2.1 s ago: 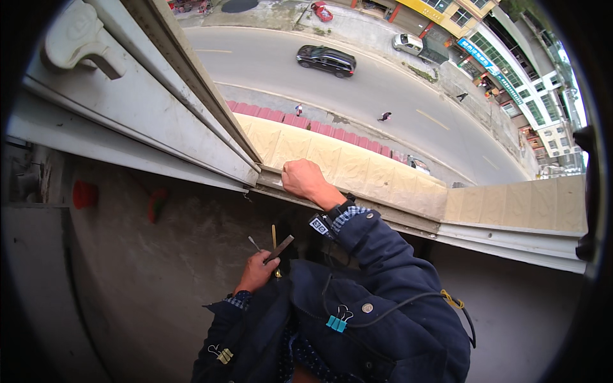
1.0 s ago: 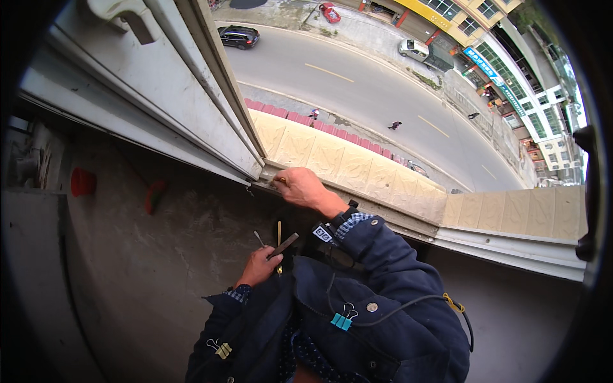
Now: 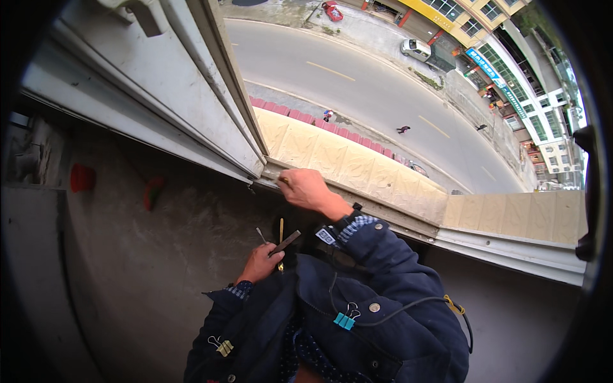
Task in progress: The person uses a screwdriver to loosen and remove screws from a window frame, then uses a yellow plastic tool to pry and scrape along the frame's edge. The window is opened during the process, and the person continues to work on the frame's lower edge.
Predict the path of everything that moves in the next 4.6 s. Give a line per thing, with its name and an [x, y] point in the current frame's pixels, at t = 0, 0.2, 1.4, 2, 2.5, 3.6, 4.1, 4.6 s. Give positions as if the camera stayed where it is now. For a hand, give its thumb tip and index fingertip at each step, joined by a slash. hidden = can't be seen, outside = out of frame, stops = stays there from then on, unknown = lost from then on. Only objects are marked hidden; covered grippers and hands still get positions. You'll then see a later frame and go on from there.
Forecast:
small yellow-handled paintbrush: [282, 179] [272, 181] [304, 189] [324, 198] [299, 176] [293, 165] [291, 165] [327, 183]
right hand: [281, 184]/[286, 185] [275, 183]/[280, 184] [307, 192]/[315, 193] [328, 198]/[331, 198] [300, 180]/[300, 179] [294, 169]/[297, 171] [290, 170]/[294, 171] [333, 189]/[332, 189]

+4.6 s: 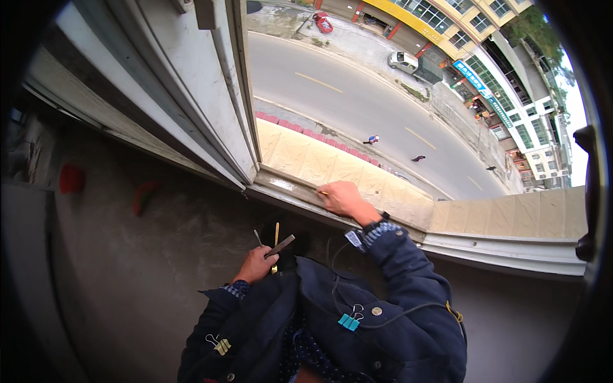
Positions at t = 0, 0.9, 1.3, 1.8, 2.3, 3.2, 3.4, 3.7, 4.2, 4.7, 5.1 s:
small yellow-handled paintbrush: [319, 191] [352, 207] [307, 225] [300, 211] [280, 227] [269, 257] [274, 259] [279, 256] [268, 256] stops
flat dark metal file: [280, 246] [282, 225] [283, 213] [268, 208] [252, 200] [270, 222] [275, 228] [278, 225] [259, 226] [262, 225] [257, 225]
screwdriver with black and yellow handle: [263, 248] [269, 235] [279, 231] [264, 223] [249, 217] [254, 229] [262, 233] [264, 232] [242, 234] [246, 233] [241, 233]
thin brass-coloured scraper strip: [277, 235] [278, 213] [276, 203] [259, 197] [244, 193] [264, 208] [275, 215] [291, 212] [291, 176] [280, 186] [280, 183]
left hand: [277, 256]/[272, 255] [281, 237]/[276, 238] [285, 226]/[287, 230] [272, 218]/[272, 219] [259, 210]/[257, 208] [269, 233]/[264, 233] [276, 237]/[273, 236] [278, 234]/[275, 232] [262, 235]/[260, 235] stops
right hand: [325, 197]/[323, 197] [340, 205]/[344, 212] [299, 224]/[304, 230] [292, 207]/[294, 218] [269, 231]/[272, 235] [279, 197]/[280, 201] [275, 204]/[276, 206] [295, 191]/[294, 198] [302, 173]/[298, 177] [297, 192]/[293, 196] [292, 186]/[292, 190]

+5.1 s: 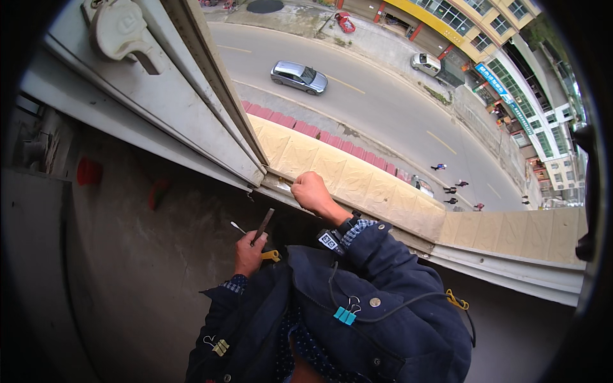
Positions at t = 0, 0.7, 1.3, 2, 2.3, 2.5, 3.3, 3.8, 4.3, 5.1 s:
small yellow-handled paintbrush: [269, 255] [269, 254] [266, 256] [267, 259] [268, 259] [268, 260] [256, 264] [250, 257] [258, 250] [265, 252]
flat dark metal file: [262, 226] [264, 225] [261, 228] [262, 231] [263, 231] [265, 231] [249, 238] [254, 222] [256, 218] [260, 222]
screwdriver with black and yellow handle: [246, 234] [247, 233] [245, 236] [246, 239] [247, 238] [248, 239] [237, 248] [252, 240] [254, 238] [250, 234]
thin brass-coloured scraper strip: [286, 187] [284, 184] [278, 184] [278, 187] [281, 189] [282, 189] [269, 200] [251, 221] [251, 217] [254, 216]
left hand: [264, 235]/[263, 236] [265, 235]/[263, 233] [262, 238]/[261, 237] [264, 240]/[262, 240] [265, 240]/[263, 239] [265, 241]/[263, 240] [252, 247]/[253, 250] [253, 231]/[258, 237] [257, 227]/[263, 230] [263, 229]/[262, 232]
right hand: [298, 190]/[299, 194] [294, 192]/[293, 196] [287, 191]/[284, 193] [286, 192]/[281, 192] [289, 193]/[285, 193] [291, 194]/[285, 193] [289, 223]/[287, 214] [271, 230]/[267, 228] [272, 228]/[268, 230] [281, 228]/[279, 229]

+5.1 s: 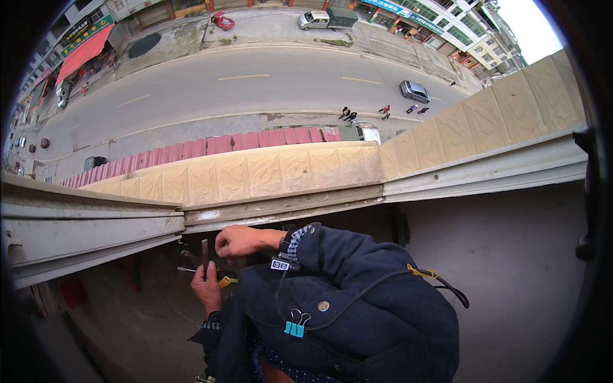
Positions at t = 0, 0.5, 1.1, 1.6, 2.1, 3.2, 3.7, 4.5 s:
small yellow-handled paintbrush: [225, 282] [234, 284] hidden hidden [238, 288] [242, 292] [246, 290] [247, 290]
flat dark metal file: [205, 258] [224, 265] [233, 263] [242, 265] [220, 268] [226, 271] [231, 267] [232, 267]
screwdriver with black and yellow handle: [203, 273] [210, 269] [219, 265] [227, 266] [209, 282] [214, 283] stops
thin brass-coloured scraper strip: [193, 258] hidden hidden [253, 253] [214, 212] [201, 209] [193, 209] [195, 210]
left hand: [210, 263]/[213, 265] [229, 264]/[225, 260] [235, 266]/[234, 261] [241, 269]/[239, 265] [222, 275]/[219, 273] [228, 278]/[225, 276] [233, 277]/[230, 277] [235, 278]/[230, 275]
right hand: [221, 254]/[222, 256] [206, 250]/[221, 241] [231, 243]/[236, 244] [260, 241]/[265, 244] [226, 208]/[231, 211] [210, 207]/[214, 213] [198, 212]/[211, 209] [203, 210]/[214, 213]

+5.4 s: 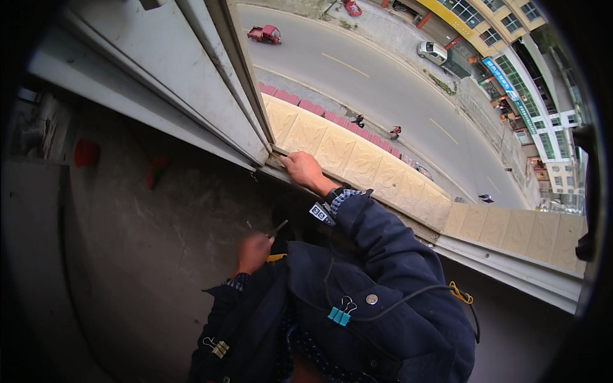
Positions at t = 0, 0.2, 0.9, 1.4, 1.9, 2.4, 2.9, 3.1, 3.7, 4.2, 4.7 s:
small yellow-handled paintbrush: [275, 258] [274, 257] [277, 254] [275, 255] [281, 255] [277, 257] [276, 254] [276, 252] [278, 250] [275, 249] [270, 232]
flat dark metal file: [277, 230] [274, 232] [276, 229] [275, 231] [281, 230] [276, 232] [276, 230] [277, 228] [279, 225] [278, 226] [274, 198]
screwdriver with black and yellow handle: [254, 232] [256, 233] [258, 231] [257, 232] [263, 231] [259, 233] [259, 231] [260, 228] [261, 225] [261, 225] [259, 207]
thin brass-coloured scraper strip: [276, 156] [274, 157] [295, 165] [276, 163] [276, 161] [277, 157] [296, 167] [302, 167] [320, 173] [319, 175] [292, 191]
left hand: [272, 240]/[268, 238] [272, 238]/[269, 235] [274, 236]/[270, 233] [273, 237]/[270, 234] [278, 237]/[275, 234] [274, 239]/[272, 236] [273, 236]/[271, 233] [274, 234]/[271, 231] [276, 232]/[273, 228] [275, 231]/[273, 228] [274, 207]/[274, 208]
right hand: [280, 159]/[287, 167] [276, 160]/[284, 165] [304, 168]/[311, 175] [281, 165]/[289, 171] [281, 165]/[289, 170] [284, 160]/[291, 165] [305, 165]/[313, 167] [313, 166]/[319, 170] [333, 175]/[340, 181] [330, 174]/[338, 182] [306, 202]/[303, 207]

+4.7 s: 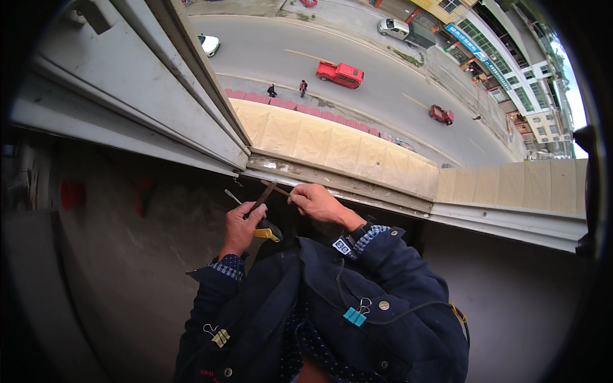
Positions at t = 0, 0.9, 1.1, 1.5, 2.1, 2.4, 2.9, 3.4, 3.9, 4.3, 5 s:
small yellow-handled paintbrush: [264, 234] [274, 222] [266, 229] [278, 161] [322, 170] [292, 164] [317, 170] [268, 161] [324, 171] [333, 177] [356, 182]
flat dark metal file: [262, 199] [258, 198] [241, 200] [237, 223] [254, 217] [253, 216] [254, 218] [253, 220] [261, 215] [262, 218] [267, 216]
screwdriver with black and yellow handle: [249, 211] [248, 212] [235, 216] [237, 240] [249, 233] [247, 233] [250, 234] [248, 236] [253, 229] [254, 233] [260, 229]
thin brass-coloured scraper strip: [278, 189] [252, 213] [265, 201] [279, 141] [316, 157] [287, 148] [308, 165] [264, 154] [318, 160] [324, 170] [350, 175]
left hand: [263, 208]/[264, 209] [261, 206]/[261, 208] [244, 207]/[244, 208] [240, 228]/[243, 232] [254, 223]/[254, 225] [253, 223]/[252, 224] [255, 225]/[254, 226] [253, 227]/[252, 228] [260, 223]/[258, 222] [261, 225]/[260, 226] [267, 220]/[265, 222]
right hand: [294, 197]/[292, 202] [263, 223]/[264, 219] [279, 215]/[279, 214] [286, 157]/[286, 156] [328, 169]/[331, 170] [302, 161]/[305, 161] [327, 180]/[328, 178] [276, 164]/[279, 164] [330, 170]/[336, 171] [341, 178]/[344, 177] [362, 180]/[365, 181]

